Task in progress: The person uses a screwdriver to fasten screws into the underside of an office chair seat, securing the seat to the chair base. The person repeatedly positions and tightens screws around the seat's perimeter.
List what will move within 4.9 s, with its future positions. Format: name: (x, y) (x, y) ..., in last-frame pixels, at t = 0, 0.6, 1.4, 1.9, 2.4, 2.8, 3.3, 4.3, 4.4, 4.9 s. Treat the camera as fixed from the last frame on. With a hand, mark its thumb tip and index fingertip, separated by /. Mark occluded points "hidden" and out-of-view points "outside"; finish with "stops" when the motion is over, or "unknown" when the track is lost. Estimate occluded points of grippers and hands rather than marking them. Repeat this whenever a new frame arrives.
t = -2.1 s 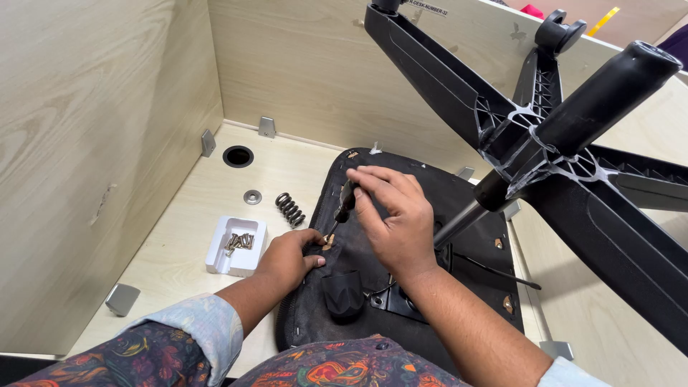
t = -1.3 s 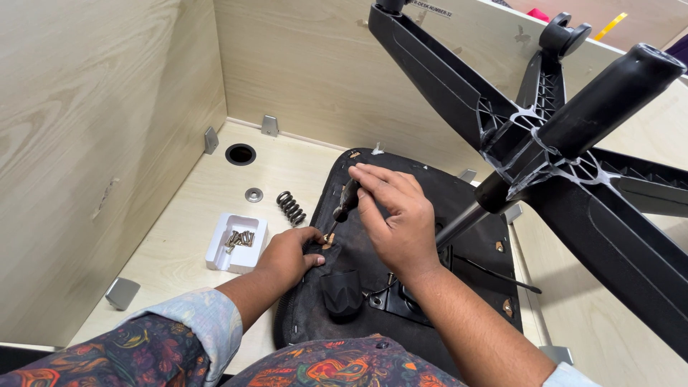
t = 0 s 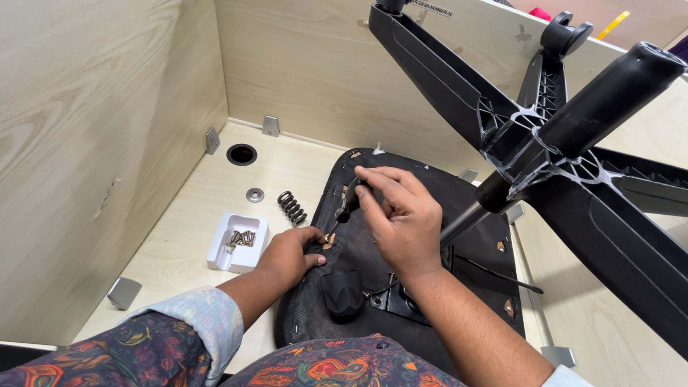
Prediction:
right hand: (362, 192)/(360, 173) (355, 193)/(352, 172) (357, 196)/(354, 175) (361, 196)/(356, 175) (359, 195)/(357, 173) (360, 196)/(355, 171) (360, 191)/(356, 172) (349, 200)/(351, 177) (360, 199)/(358, 175) (366, 197)/(358, 171)

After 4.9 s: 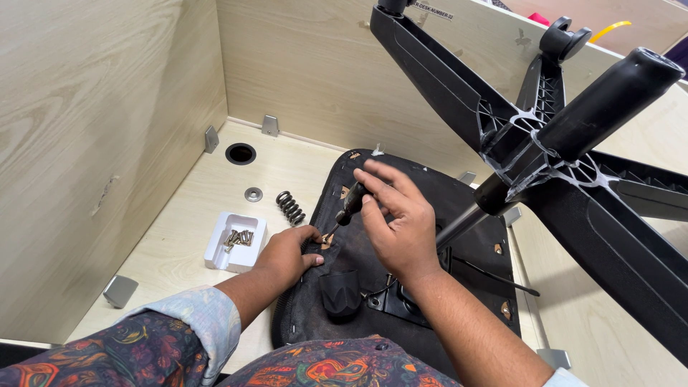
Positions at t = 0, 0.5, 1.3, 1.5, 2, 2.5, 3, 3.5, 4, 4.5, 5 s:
black-handled screwdriver: (346, 212) (345, 213) (342, 212) (344, 216) (344, 216) (348, 211) (346, 213) (367, 191) (353, 199) (346, 197) (349, 180)
left hand: (322, 262)/(318, 241) (321, 262)/(318, 240) (321, 262)/(319, 241) (321, 262)/(318, 242) (320, 261)/(317, 242) (321, 260)/(317, 239) (321, 255)/(317, 233) (380, 207)/(382, 169) (370, 203)/(369, 179) (371, 188)/(350, 171) (369, 195)/(332, 139)
right hand: (366, 197)/(359, 172) (362, 196)/(357, 174) (360, 198)/(354, 175) (352, 203)/(354, 180) (357, 198)/(357, 178) (370, 193)/(366, 174) (367, 197)/(358, 177) (378, 199)/(381, 176) (425, 267)/(424, 253) (459, 344)/(467, 327) (464, 343)/(470, 330)

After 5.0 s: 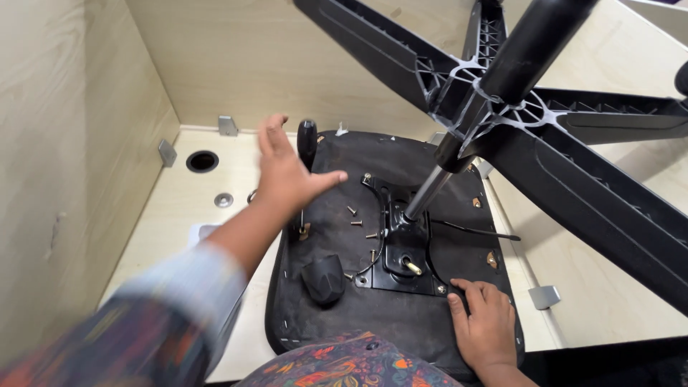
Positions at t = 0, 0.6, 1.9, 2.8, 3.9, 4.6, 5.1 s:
black-handled screwdriver: (306, 161) (298, 132) (286, 177) (290, 197) (292, 197) (295, 200) (297, 204)
left hand: (331, 172)/(277, 122) (314, 126)/(299, 124) (292, 163)/(275, 138) (302, 185)/(286, 160) (306, 185)/(288, 158) (315, 188)/(299, 161) (301, 168)/(302, 158)

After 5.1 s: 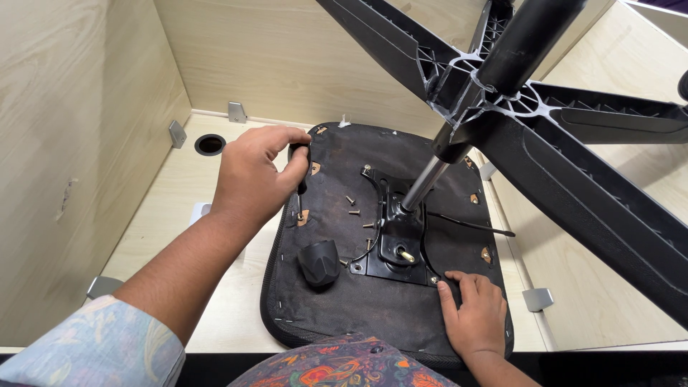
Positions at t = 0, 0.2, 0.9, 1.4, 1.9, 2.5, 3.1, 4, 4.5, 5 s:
left hand: (306, 148)/(307, 139) (316, 157)/(304, 144) (300, 152)/(289, 138) (304, 155)/(300, 144) (308, 156)/(305, 146) (305, 155)/(303, 143) (323, 165)/(312, 145) (316, 162)/(303, 150) (316, 163)/(298, 149) (317, 163)/(305, 147)

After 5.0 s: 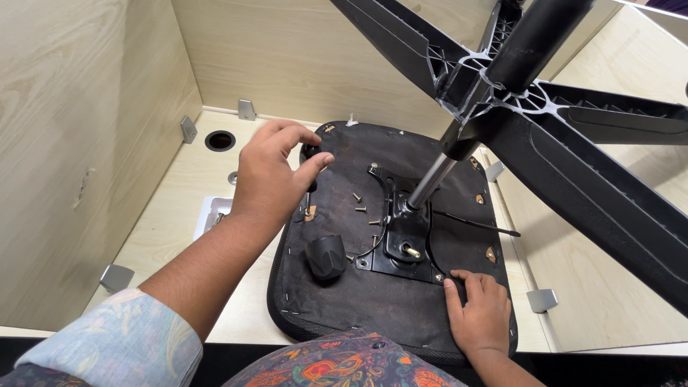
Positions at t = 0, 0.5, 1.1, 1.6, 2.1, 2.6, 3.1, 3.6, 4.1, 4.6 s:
left hand: (326, 160)/(314, 144) (330, 154)/(316, 142) (334, 155)/(319, 146) (333, 158)/(324, 142) (328, 156)/(316, 141) (321, 154)/(314, 146) (317, 157)/(318, 148) (330, 159)/(325, 140) (321, 154)/(325, 144) (325, 157)/(333, 146)

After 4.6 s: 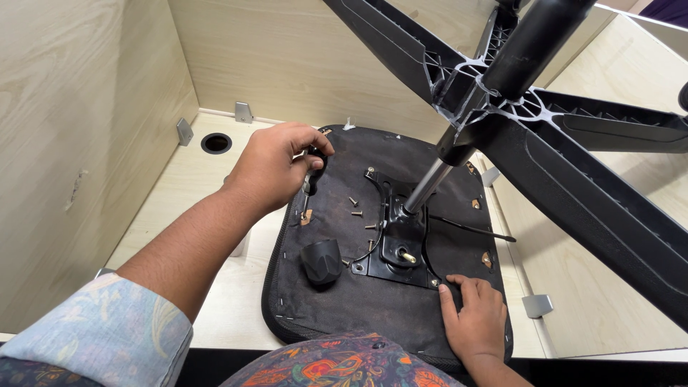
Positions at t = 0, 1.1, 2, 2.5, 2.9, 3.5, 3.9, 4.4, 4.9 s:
black-handled screwdriver: (311, 183) (305, 183) (304, 175) (350, 117) (371, 117) (377, 117) (379, 117) (388, 121) (392, 122)
left hand: (320, 163)/(328, 152) (310, 163)/(307, 154) (312, 161)/(314, 139) (354, 103)/(347, 77) (376, 103)/(371, 81) (382, 108)/(380, 87) (383, 103)/(386, 83) (402, 114)/(401, 92) (407, 112)/(409, 95)
right hand: (442, 289)/(451, 280) (443, 292)/(453, 279) (440, 293)/(451, 279) (429, 310)/(448, 283) (425, 315)/(444, 284) (420, 323)/(441, 291) stops

